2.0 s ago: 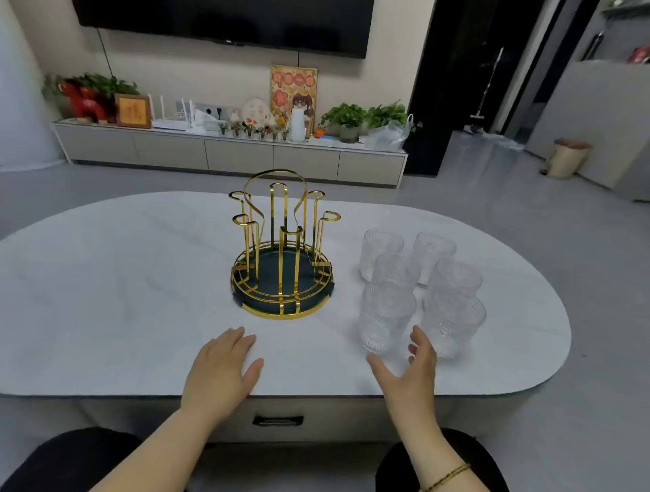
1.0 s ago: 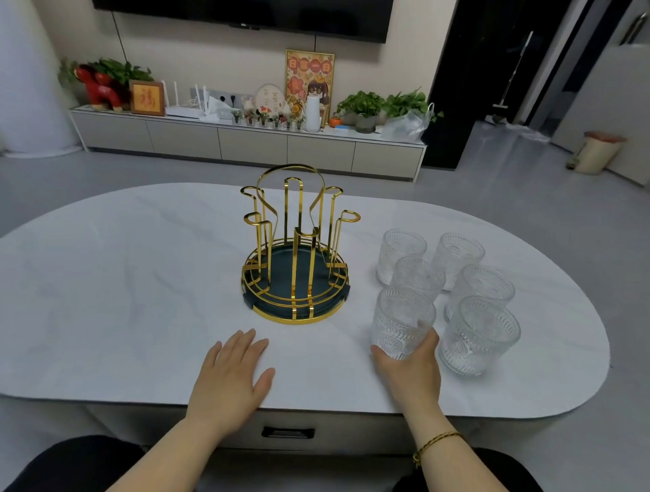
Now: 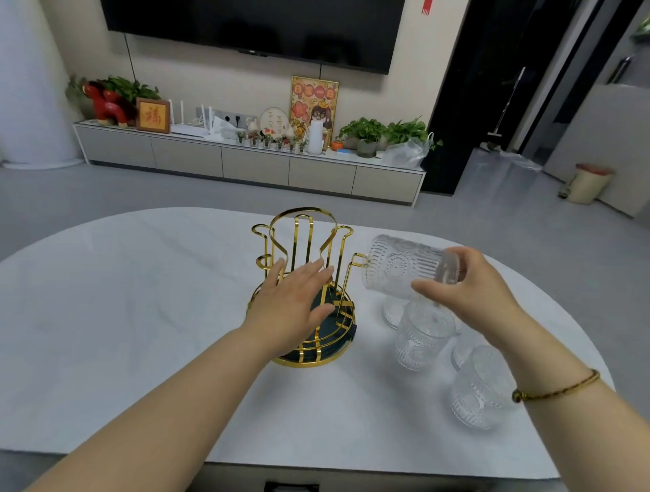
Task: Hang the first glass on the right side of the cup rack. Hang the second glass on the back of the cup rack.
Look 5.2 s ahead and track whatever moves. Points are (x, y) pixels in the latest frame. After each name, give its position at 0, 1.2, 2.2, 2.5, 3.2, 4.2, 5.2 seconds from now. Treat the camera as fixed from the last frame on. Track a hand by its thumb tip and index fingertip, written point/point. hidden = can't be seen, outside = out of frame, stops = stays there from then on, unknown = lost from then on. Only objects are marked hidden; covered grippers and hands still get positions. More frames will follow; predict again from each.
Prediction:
clear ribbed glass: (408, 268) (348, 298) stops
clear ribbed glass: (424, 334) (424, 334) (424, 334) (424, 334) (426, 329) (364, 218) (337, 249)
left hand: (335, 296)/(333, 256) (314, 323)/(323, 269) (345, 402)/(350, 366) (338, 421)/(339, 396) (346, 412)/(349, 378) (318, 322)/(319, 288) (317, 322)/(318, 287)
right hand: (409, 280)/(435, 246) (334, 287)/(347, 243) (392, 384)/(424, 359) (385, 352)/(444, 341) (396, 340)/(437, 325) (357, 217)/(381, 180) (322, 254)/(336, 221)

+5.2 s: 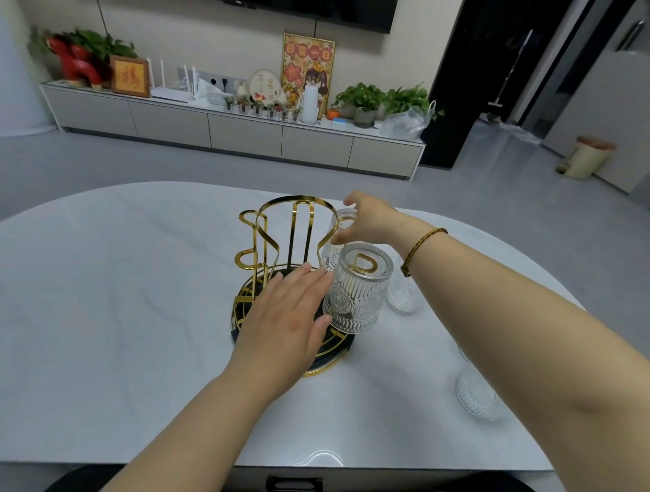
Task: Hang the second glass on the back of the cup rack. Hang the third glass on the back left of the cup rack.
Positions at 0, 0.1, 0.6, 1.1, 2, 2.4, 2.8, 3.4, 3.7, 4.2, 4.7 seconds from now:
clear ribbed glass: (481, 391) (481, 391) (481, 391) (481, 391) (499, 380) (501, 295) (431, 197) (316, 179) (298, 206) (296, 229) (302, 232)
left hand: (322, 319)/(323, 279) (322, 319)/(323, 279) (355, 364)/(357, 330) (371, 409)/(370, 373) (370, 412)/(369, 373) (335, 323)/(333, 306) (281, 257)/(276, 236) (261, 268)/(267, 260) (265, 271)/(270, 254) (268, 269)/(272, 250) (268, 267)/(269, 247)
right hand: (325, 239)/(341, 202) (328, 235)/(344, 200) (425, 266)/(425, 242) (485, 400)/(544, 377) (464, 400)/(507, 374) (484, 314)/(524, 282) (428, 186)/(456, 174) (307, 172)/(331, 134) (291, 201)/(301, 162) (286, 231)/(284, 190) (313, 200)/(320, 174)

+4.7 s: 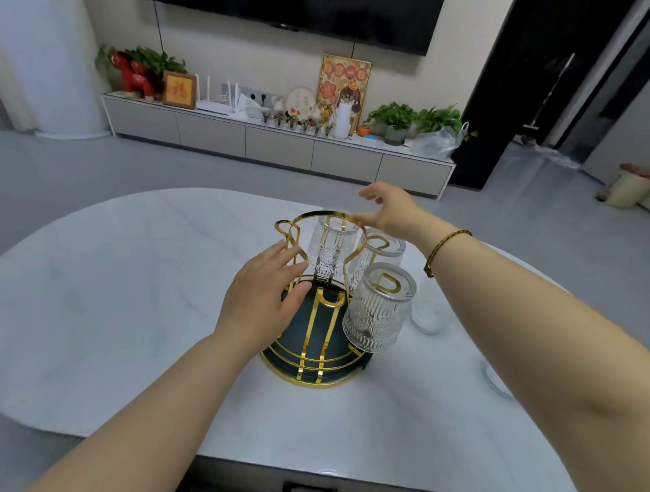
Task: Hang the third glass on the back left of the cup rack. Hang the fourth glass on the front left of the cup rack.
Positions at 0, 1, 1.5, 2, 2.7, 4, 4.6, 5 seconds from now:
clear ribbed glass: (501, 373) (501, 373) (523, 358) (549, 352) (389, 164) (280, 243) (281, 244) (286, 247)
left hand: (303, 276)/(305, 257) (398, 422)/(396, 389) (397, 431)/(385, 413) (391, 428)/(392, 393) (288, 295)/(297, 263) (276, 298)/(295, 270) (279, 295)/(294, 267) (297, 333)/(308, 322)
right hand: (348, 215)/(355, 191) (506, 402)/(555, 386) (485, 372)/(539, 365) (518, 378)/(563, 345) (386, 184)/(417, 121) (264, 243)/(274, 207) (262, 232)/(278, 200) (326, 191)/(330, 184)

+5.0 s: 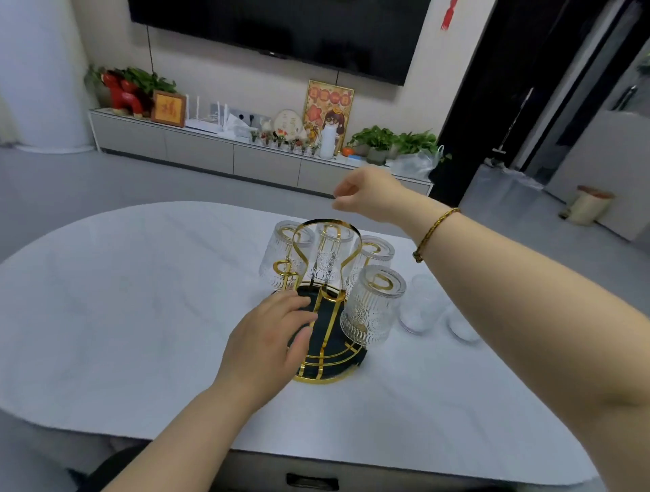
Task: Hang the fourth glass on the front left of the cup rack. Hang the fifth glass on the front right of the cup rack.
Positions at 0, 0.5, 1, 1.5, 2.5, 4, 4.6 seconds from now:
clear ribbed glass: (422, 305) (422, 305) (422, 305) (425, 301) (478, 292) (321, 314) (324, 318)
left hand: (306, 324)/(314, 315) (397, 392)/(405, 382) (385, 408)/(384, 382) (383, 421)/(379, 395) (331, 402)/(339, 386) (267, 362)/(272, 326) (269, 364)/(272, 328)
right hand: (329, 201)/(331, 196) (476, 301)/(470, 297) (426, 347)/(446, 326) (402, 318)/(442, 297) (470, 312)/(494, 277) (313, 320)/(309, 260) (316, 319)/(315, 259)

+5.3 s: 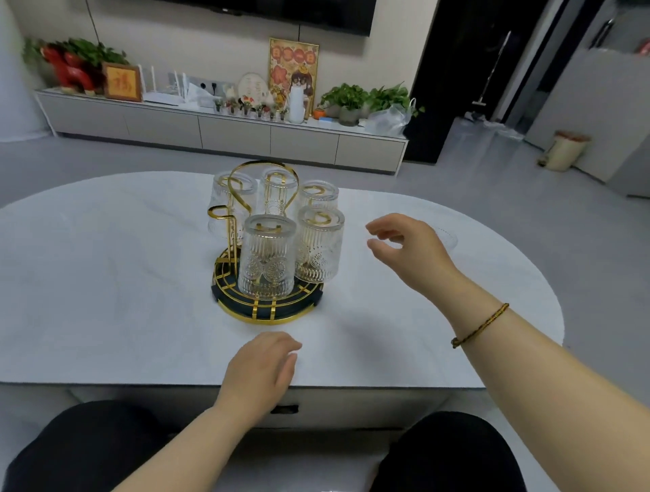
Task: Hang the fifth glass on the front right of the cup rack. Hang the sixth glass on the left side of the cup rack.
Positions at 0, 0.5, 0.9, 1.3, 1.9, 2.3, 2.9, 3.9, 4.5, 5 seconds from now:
clear ribbed glass: (439, 246) (439, 246) (431, 249) (433, 250) (415, 201) (322, 165) (218, 178) (213, 237) stops
left hand: (291, 356)/(298, 346) (352, 324)/(351, 306) (351, 326)/(349, 304) (355, 322)/(353, 298) (302, 347)/(308, 338) (210, 310)/(210, 276) (206, 309)/(213, 279) (202, 310)/(212, 279) (201, 313)/(213, 284) (199, 326)/(208, 298)
right hand: (366, 238)/(361, 225) (432, 280)/(442, 268) (406, 264)/(451, 251) (410, 263)/(442, 255) (410, 222)/(418, 196) (336, 174)/(338, 138) (204, 160)/(224, 121) (196, 231)/(203, 187) (227, 232)/(243, 190) (234, 253)/(248, 198)

